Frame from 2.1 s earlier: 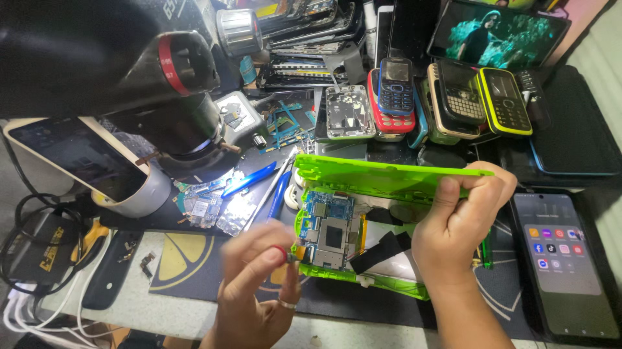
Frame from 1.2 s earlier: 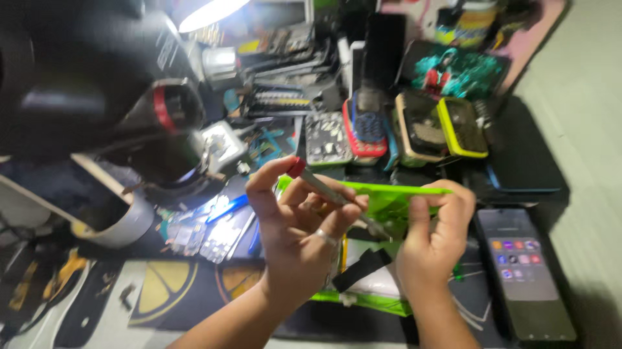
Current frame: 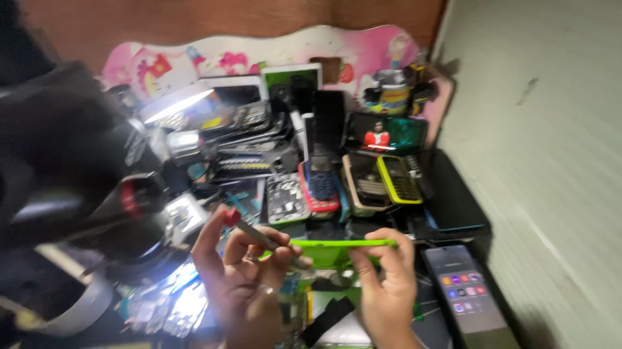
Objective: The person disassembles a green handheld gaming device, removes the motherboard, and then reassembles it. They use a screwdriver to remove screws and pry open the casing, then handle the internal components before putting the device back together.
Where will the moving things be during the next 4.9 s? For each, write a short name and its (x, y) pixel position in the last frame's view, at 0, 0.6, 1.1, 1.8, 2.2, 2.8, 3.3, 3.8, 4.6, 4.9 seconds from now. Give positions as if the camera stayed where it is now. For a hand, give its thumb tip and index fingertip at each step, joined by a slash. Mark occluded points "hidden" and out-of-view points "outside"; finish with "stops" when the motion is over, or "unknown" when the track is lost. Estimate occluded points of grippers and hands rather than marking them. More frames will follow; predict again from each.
green plastic back cover: (335, 252) (322, 255) (321, 258) (322, 255) (324, 255) (321, 257) (322, 255) (324, 257) stops
red-capped precision screwdriver: (264, 239) outside outside outside stops
slim metal pry tool: (213, 284) (213, 284) (213, 284) (213, 284) (219, 274) (210, 305) hidden hidden hidden hidden
left hand: (283, 250)/(224, 211) outside outside (206, 322)/(201, 313) (214, 303)/(210, 297) (216, 324)/(210, 288) outside outside outside outside
right hand: (352, 250)/(358, 250) (355, 252)/(362, 258) stops

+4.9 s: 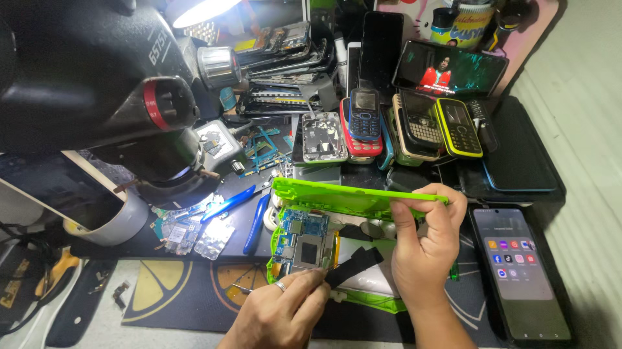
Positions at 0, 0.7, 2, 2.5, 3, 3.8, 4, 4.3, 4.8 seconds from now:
slim metal pry tool: hidden hidden (307, 263) (287, 330) (309, 267) (267, 327) (270, 332) (280, 334) (289, 328)
left hand: (319, 299)/(323, 284) (322, 314)/(318, 298) (322, 295)/(317, 297) (302, 300)/(310, 283) (310, 289)/(312, 282) (294, 291)/(299, 281) (300, 296)/(303, 284) (308, 300)/(306, 287) (313, 280)/(309, 272)

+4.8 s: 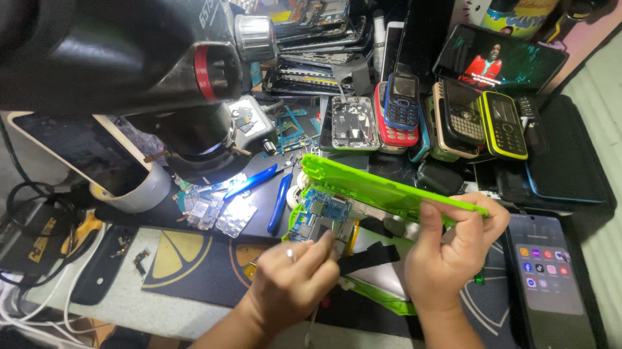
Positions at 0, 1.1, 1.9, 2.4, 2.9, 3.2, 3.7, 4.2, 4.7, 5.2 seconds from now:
green plastic back cover: (387, 190) (379, 196) (362, 205) (364, 207) (369, 208) (378, 203) stops
green device body with motherboard: (356, 248) (356, 248) (357, 246) (353, 250) (349, 252) (349, 253) (338, 251) (339, 236) (343, 245) (353, 245)
slim metal pry tool: (313, 318) hidden hidden hidden hidden (305, 301) (289, 299) (285, 299) (300, 294) (315, 288)
left hand: (333, 270)/(330, 262) (323, 270)/(321, 263) (317, 261)/(321, 255) (317, 264)/(320, 259) (321, 263)/(315, 264) (313, 265)/(317, 255) (307, 251)/(309, 241) (310, 252)/(307, 248) (307, 248)/(311, 238) (311, 244)/(317, 237)
right hand: (423, 202)/(432, 210) (417, 206)/(430, 212) (500, 263)/(518, 257) (414, 196)/(416, 194) (379, 184)/(389, 182) (395, 243)/(411, 234) (338, 250)/(337, 227) (332, 235)/(335, 225) (348, 228)/(350, 220) (383, 239)/(385, 235)

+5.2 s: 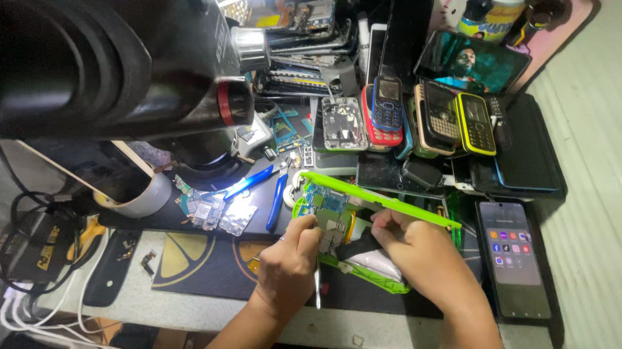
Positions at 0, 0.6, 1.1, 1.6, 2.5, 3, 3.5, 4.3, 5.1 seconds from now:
slim metal pry tool: (317, 279) (319, 283) (315, 281) (314, 283) (317, 283) (317, 279) (312, 278) (281, 308) hidden
left hand: (311, 239)/(317, 232) (315, 243)/(318, 231) (311, 241)/(317, 231) (311, 243)/(318, 232) (312, 242)/(317, 233) (314, 239)/(317, 230) (313, 236)/(317, 229) (321, 275)/(314, 271) (323, 306)/(316, 299)
right hand: (378, 231)/(379, 227) (360, 228)/(370, 225) (341, 234)/(338, 222) (336, 235)/(340, 223) (334, 226)/(340, 224) (355, 229)/(360, 221) (345, 240)/(348, 216) (350, 264)/(348, 247) (344, 273)/(349, 245)

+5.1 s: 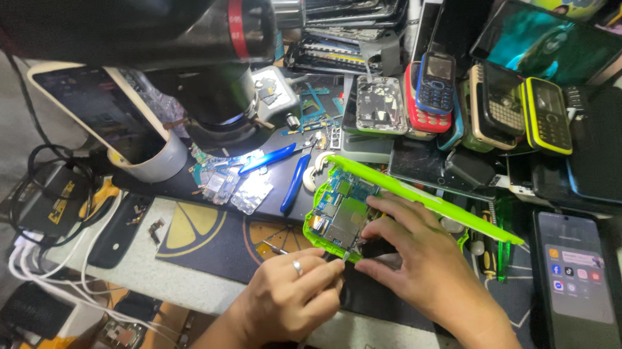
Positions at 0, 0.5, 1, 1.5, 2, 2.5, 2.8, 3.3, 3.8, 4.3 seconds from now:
green plastic back cover: (424, 201) (424, 201) (424, 201) (424, 201) (438, 196) (418, 199) (424, 195) (422, 183) stops
green device body with motherboard: (377, 227) (379, 226) (380, 227) (381, 227) (384, 239) (380, 232) (381, 237) stops
red-capped precision screwdriver: (278, 251) (278, 251) (278, 251) (278, 251) (278, 251) (278, 251) (278, 251) (278, 251) (278, 251) (303, 304)
slim metal pry tool: hidden hidden hidden (277, 306) (301, 296) (320, 302) (331, 305) (274, 236) (217, 234) (224, 241)
left hand: (334, 301)/(326, 291) (340, 305)/(331, 302) (342, 299)/(337, 294) (339, 274)/(332, 271) (332, 250)/(332, 249) (341, 259)/(337, 255) (338, 255)/(337, 251) (242, 238)/(259, 224) (187, 255)/(200, 233) (273, 313)/(293, 288)
right hand: (362, 268)/(372, 236) (362, 267)/(373, 235) (363, 269)/(370, 235) (364, 265)/(372, 229) (389, 227)/(402, 178) (396, 269)/(395, 243) (479, 234)/(498, 224) (486, 195)/(486, 196) (488, 195)/(496, 196) (482, 196)/(488, 200)

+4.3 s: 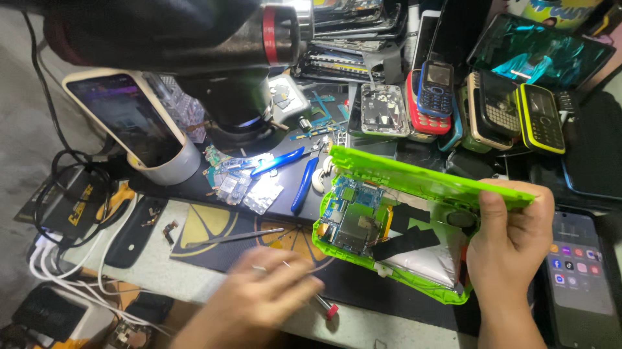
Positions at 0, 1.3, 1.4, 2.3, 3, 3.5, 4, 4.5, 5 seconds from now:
green plastic back cover: (428, 182) (417, 182) stops
red-capped precision screwdriver: (317, 297) (389, 228) (392, 228) (406, 235) (397, 233) (441, 240) (461, 230) (422, 240) (437, 239)
left hand: (286, 308)/(306, 283) (364, 252)/(373, 237) (367, 252)/(373, 236) (357, 253)/(366, 242) (361, 253)/(369, 240) (356, 256)/(373, 243) (360, 255)/(371, 235) (374, 255)/(377, 240) (365, 252)/(371, 242)

